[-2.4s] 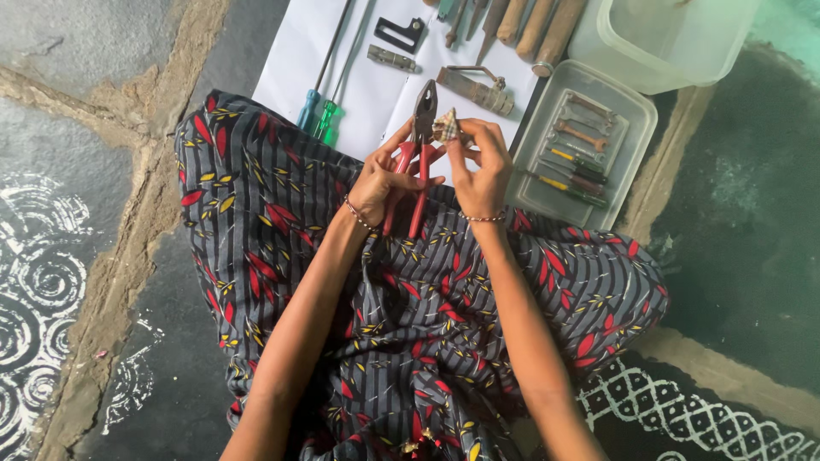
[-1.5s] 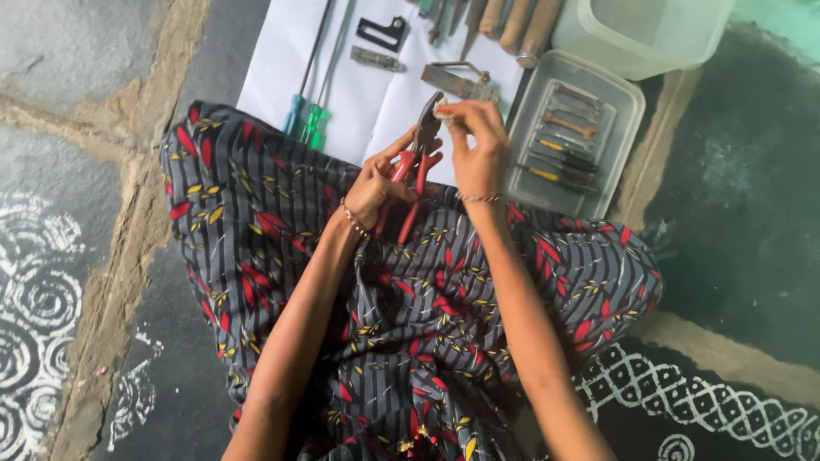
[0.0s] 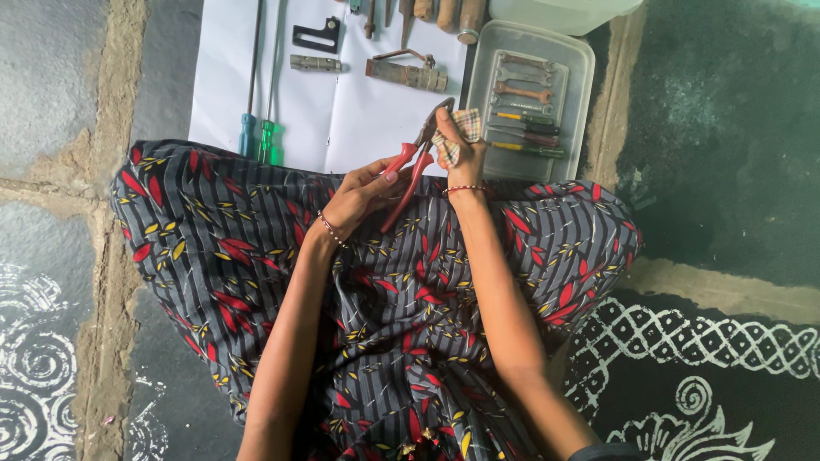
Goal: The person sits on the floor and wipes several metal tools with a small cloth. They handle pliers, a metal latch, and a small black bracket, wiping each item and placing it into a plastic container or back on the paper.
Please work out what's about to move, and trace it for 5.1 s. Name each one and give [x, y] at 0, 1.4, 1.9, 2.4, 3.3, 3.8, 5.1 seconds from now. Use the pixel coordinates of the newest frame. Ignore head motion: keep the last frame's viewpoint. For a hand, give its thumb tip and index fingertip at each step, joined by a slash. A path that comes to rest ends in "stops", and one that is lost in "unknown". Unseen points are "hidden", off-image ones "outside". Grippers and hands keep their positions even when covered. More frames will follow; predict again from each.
red-handled pliers: [419, 151] [400, 172] [402, 162] [397, 173] [394, 168] [398, 159] [362, 141]
small checkered cloth: [459, 132] [407, 134] [445, 116] [405, 139] [406, 146] [410, 135] [418, 111]
left hand: [393, 174]/[406, 157] [408, 192]/[412, 165] [405, 196]/[413, 163] [408, 199]/[414, 177] [406, 190]/[411, 169] [409, 190]/[413, 171] [379, 213]/[360, 144]
right hand: [443, 112]/[446, 133] [404, 162]/[404, 144] [450, 134]/[463, 118] [402, 157]/[404, 144] [405, 154]/[420, 154] [412, 143]/[420, 136] [431, 122]/[425, 107]

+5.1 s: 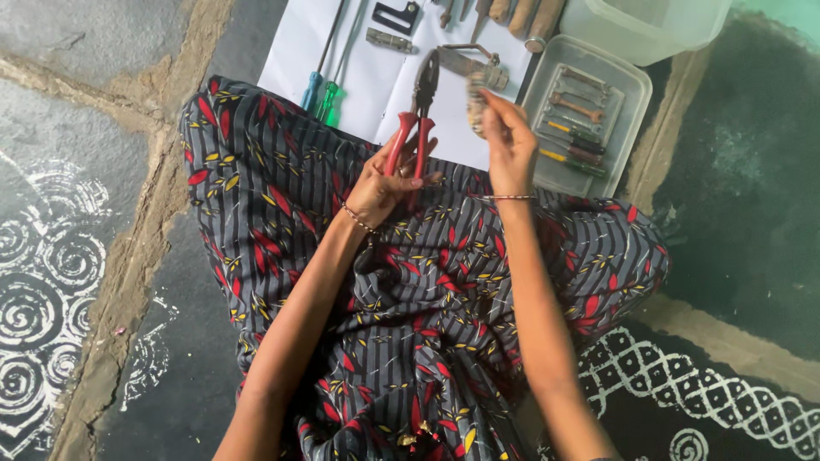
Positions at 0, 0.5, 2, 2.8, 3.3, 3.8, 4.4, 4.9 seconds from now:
red-handled pliers: [418, 118] [419, 120] [437, 141] [438, 139] [437, 139] [434, 139] [436, 144] [428, 138]
small checkered cloth: [478, 100] [437, 107] [474, 97] [454, 98] [477, 83] [459, 123] [468, 95] [492, 81]
left hand: [417, 190]/[415, 122] [415, 203]/[425, 125] [420, 211]/[438, 141] [417, 210]/[436, 138] [416, 211]/[435, 137] [419, 213]/[436, 139] [417, 217]/[438, 145] [415, 200]/[421, 136]
right hand: [488, 113]/[485, 98] [442, 107]/[432, 91] [479, 102]/[488, 93] [441, 114]/[461, 116] [462, 103]/[464, 94] [451, 131]/[467, 110] [460, 90]/[484, 88] [479, 84]/[490, 78]

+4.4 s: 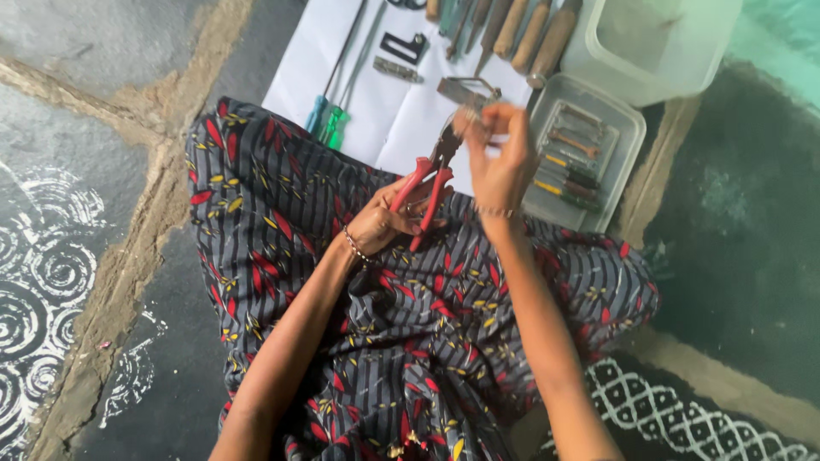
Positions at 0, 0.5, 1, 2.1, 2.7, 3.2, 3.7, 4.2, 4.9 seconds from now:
red-handled pliers: [436, 166] [427, 160] [424, 166] [417, 158] [436, 167] [429, 154] [432, 157] [429, 167] [435, 169]
small checkered cloth: [469, 123] [493, 112] [438, 151] [435, 137] [461, 127] [492, 112] [467, 132] [440, 155] [451, 156]
left hand: [412, 236]/[437, 167] [411, 220]/[421, 158] [416, 217]/[417, 161] [403, 206]/[421, 168] [422, 212]/[425, 157] [409, 224]/[433, 168] [409, 230]/[439, 173] [415, 228]/[441, 191] [410, 232]/[441, 181]
right hand: [462, 118]/[485, 118] [480, 113]/[491, 108] [428, 142]/[436, 131] [438, 143]/[444, 135] [469, 116]/[474, 113] [511, 111]/[515, 108] [462, 135]/[476, 117] [454, 167]/[438, 138] [460, 159]/[447, 131]

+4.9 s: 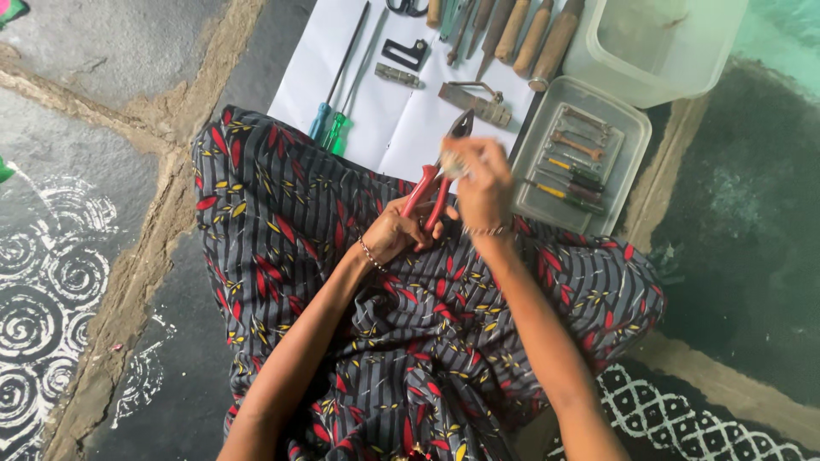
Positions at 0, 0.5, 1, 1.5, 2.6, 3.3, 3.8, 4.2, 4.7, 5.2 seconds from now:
red-handled pliers: [438, 174] [442, 175] [445, 188] [460, 201] [328, 53] [325, 61] [326, 70] [338, 68] stops
small checkered cloth: [454, 161] [482, 147] [438, 171] [564, 128] [556, 130] [484, 151] [458, 186] [512, 176] [492, 129] [471, 162]
left hand: [415, 237]/[445, 187] [415, 245]/[449, 188] [415, 249]/[450, 198] [416, 259]/[461, 220] [337, 64]/[317, 40] [327, 84]/[310, 56] [325, 103]/[307, 66] [393, 175]/[413, 160] [458, 263]/[459, 261] [393, 103]/[402, 81]
right hand: [462, 164]/[448, 137] [479, 152]/[481, 138] [461, 172]/[452, 153] [593, 99]/[554, 108] [593, 110]/[554, 122] [502, 125]/[476, 149] [470, 164]/[453, 181] [540, 154]/[508, 168] [508, 85]/[488, 108] [488, 128]/[460, 154]

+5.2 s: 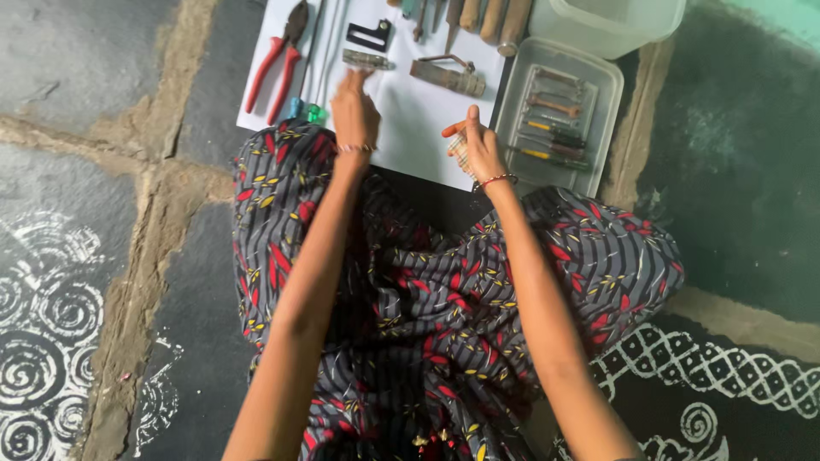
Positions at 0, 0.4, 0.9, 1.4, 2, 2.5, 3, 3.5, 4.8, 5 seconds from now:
small checkered cloth: [461, 150] [452, 158] [461, 147] [432, 159] [455, 162] [455, 168] [454, 161] [450, 181] [457, 181] [462, 175]
small grey metal cylinder fitting: [368, 59] [370, 64] [407, 134] [413, 146] [413, 147] [413, 145] [414, 143] [427, 144] stops
left hand: [363, 97]/[370, 70] [363, 71]/[374, 49] [401, 120]/[413, 103] [404, 121]/[421, 117] [409, 123]/[396, 115] [410, 124]/[393, 118] [410, 122]/[395, 114] [410, 120]/[415, 113] [406, 129]/[424, 114] [399, 125]/[426, 112]
right hand: [475, 112]/[447, 141] [461, 122]/[437, 150] [463, 135]/[471, 125] [437, 162]/[445, 152] [446, 164]/[451, 146] [445, 162]/[444, 146] [439, 157]/[450, 150] [448, 160]/[453, 164] [453, 159]/[453, 158] [444, 163]/[450, 162]

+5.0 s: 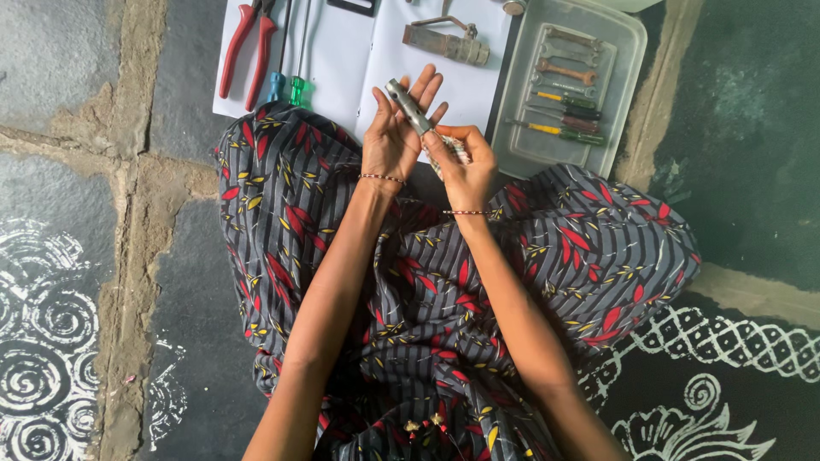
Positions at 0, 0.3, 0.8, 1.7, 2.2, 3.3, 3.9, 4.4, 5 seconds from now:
small checkered cloth: [450, 151] [442, 155] [435, 157] [407, 127] [401, 138] [381, 148] [384, 156] [403, 126] [479, 114]
small grey metal cylinder fitting: [410, 108] [412, 108] [407, 109] [395, 100] [391, 106] [382, 112] [384, 115] [396, 106] [431, 115]
left hand: [378, 93]/[409, 77] [383, 98]/[413, 74] [380, 95]/[409, 78] [380, 88]/[405, 75] [370, 86]/[400, 79] [368, 86]/[390, 87] [372, 88]/[383, 93] [377, 89]/[394, 85] [442, 127]/[442, 105]
right hand: [430, 138]/[436, 136] [439, 133]/[438, 133] [425, 137]/[428, 136] [430, 134]/[410, 114] [418, 143]/[402, 126] [400, 155]/[383, 140] [408, 152]/[393, 145] [418, 132]/[410, 122] [460, 102]/[466, 94]

